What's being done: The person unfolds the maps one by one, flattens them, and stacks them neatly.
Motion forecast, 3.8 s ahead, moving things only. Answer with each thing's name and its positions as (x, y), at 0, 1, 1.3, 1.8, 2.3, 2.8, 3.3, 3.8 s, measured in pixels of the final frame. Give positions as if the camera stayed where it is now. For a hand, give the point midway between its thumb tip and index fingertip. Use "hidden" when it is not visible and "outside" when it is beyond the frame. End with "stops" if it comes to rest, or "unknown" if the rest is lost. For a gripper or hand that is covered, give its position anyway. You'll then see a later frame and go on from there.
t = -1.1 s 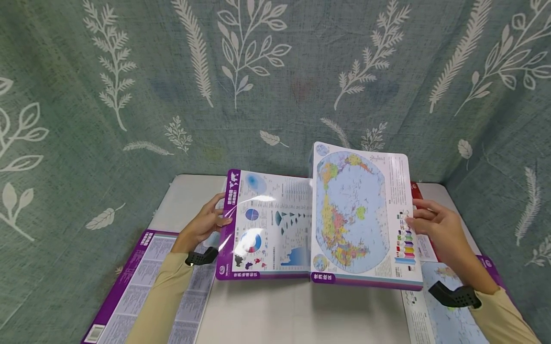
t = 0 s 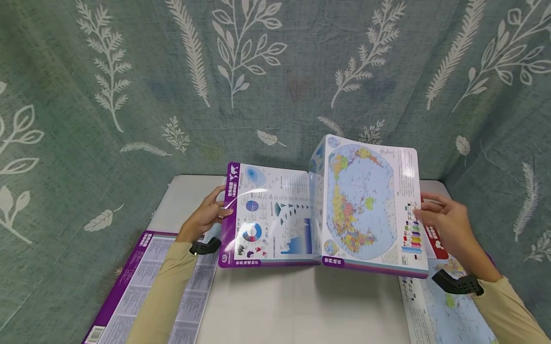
purple-edged folding world map with charts: (319, 208) (324, 200) (326, 198) (330, 197) (332, 196) (334, 196) (336, 198) (336, 203)
left hand: (223, 197) (223, 190) (224, 187) (226, 184) (224, 184) (222, 184) (219, 185) (216, 189)
right hand: (403, 201) (412, 196) (415, 195) (421, 195) (424, 196) (431, 197) (435, 199) (439, 199)

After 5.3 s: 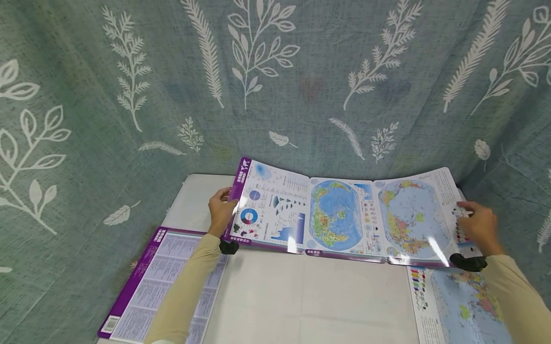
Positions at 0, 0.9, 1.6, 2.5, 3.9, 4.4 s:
left hand: (225, 193) (224, 198) (224, 205) (211, 209) (165, 224) (148, 232)
right hand: (451, 212) (447, 219) (432, 217) (395, 217) (333, 226) (308, 238)

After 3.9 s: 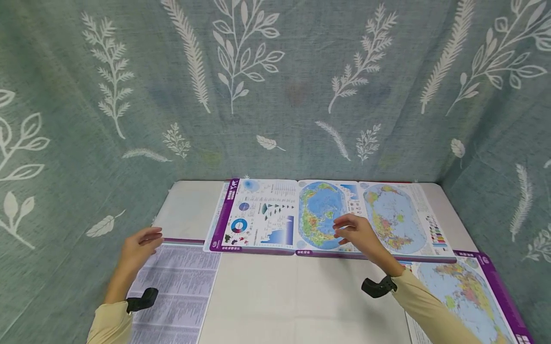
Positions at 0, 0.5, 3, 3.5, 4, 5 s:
purple-edged folding map with text tables: (162, 294) (162, 294) (166, 301) (165, 304) (173, 305) (181, 301)
left hand: (153, 232) (134, 242) unknown
right hand: (324, 226) (299, 240) (206, 298) (204, 305) (214, 300) (221, 292)

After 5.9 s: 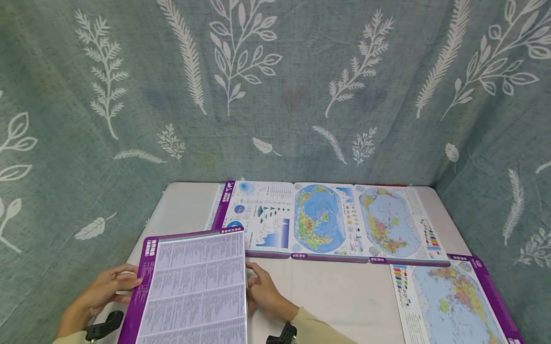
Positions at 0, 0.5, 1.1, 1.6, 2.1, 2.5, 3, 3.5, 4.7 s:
purple-edged folding map with text tables: (189, 295) (196, 289) (205, 281) (207, 276) (211, 272) (214, 269) (217, 266) (221, 264) (232, 256)
left hand: (134, 274) (140, 268) (147, 259) (151, 255) (155, 251) (157, 247) (162, 244) (165, 241) (173, 234)
right hand: (235, 278) (242, 273) (251, 266) (254, 264) (258, 261) (262, 258) (266, 255) (271, 254) (282, 247)

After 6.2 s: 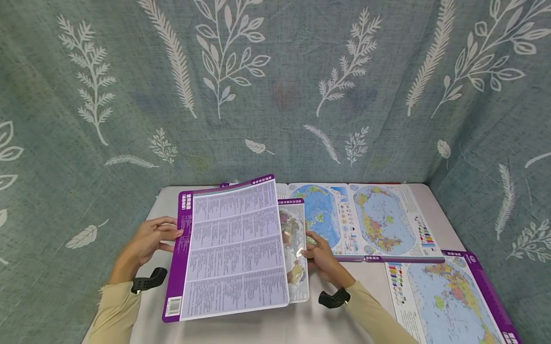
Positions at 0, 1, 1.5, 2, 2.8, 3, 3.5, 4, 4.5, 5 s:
purple-edged folding map with text tables: (238, 250) (246, 243) (248, 240) (251, 236) (257, 232) (258, 231) (261, 229) (265, 226) (268, 223) (274, 224)
left hand: (173, 228) (177, 220) (179, 219) (181, 215) (183, 211) (183, 211) (184, 208) (185, 207) stops
right hand: (292, 240) (300, 236) (304, 233) (309, 230) (318, 228) (319, 227) (324, 225) (328, 224) (333, 223) (333, 221)

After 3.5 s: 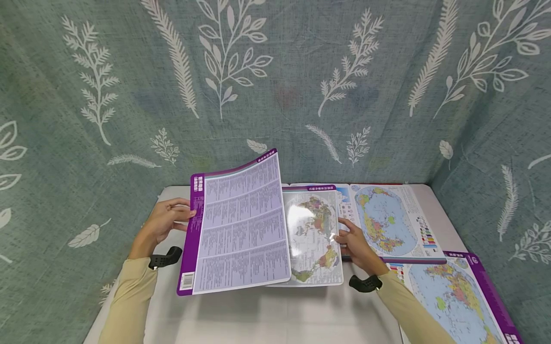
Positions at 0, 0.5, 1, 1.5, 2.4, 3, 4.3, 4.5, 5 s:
purple-edged folding map with text tables: (263, 229) (266, 226) (269, 223) (275, 224) (283, 218) (285, 216) (287, 207) (288, 206) (291, 203)
left hand: (185, 207) (187, 207) (188, 206) (189, 204) (194, 199) (196, 198) (196, 195) stops
right hand: (325, 226) (329, 224) (334, 223) (335, 221) (346, 217) (352, 215) (368, 205) (371, 204) (379, 201)

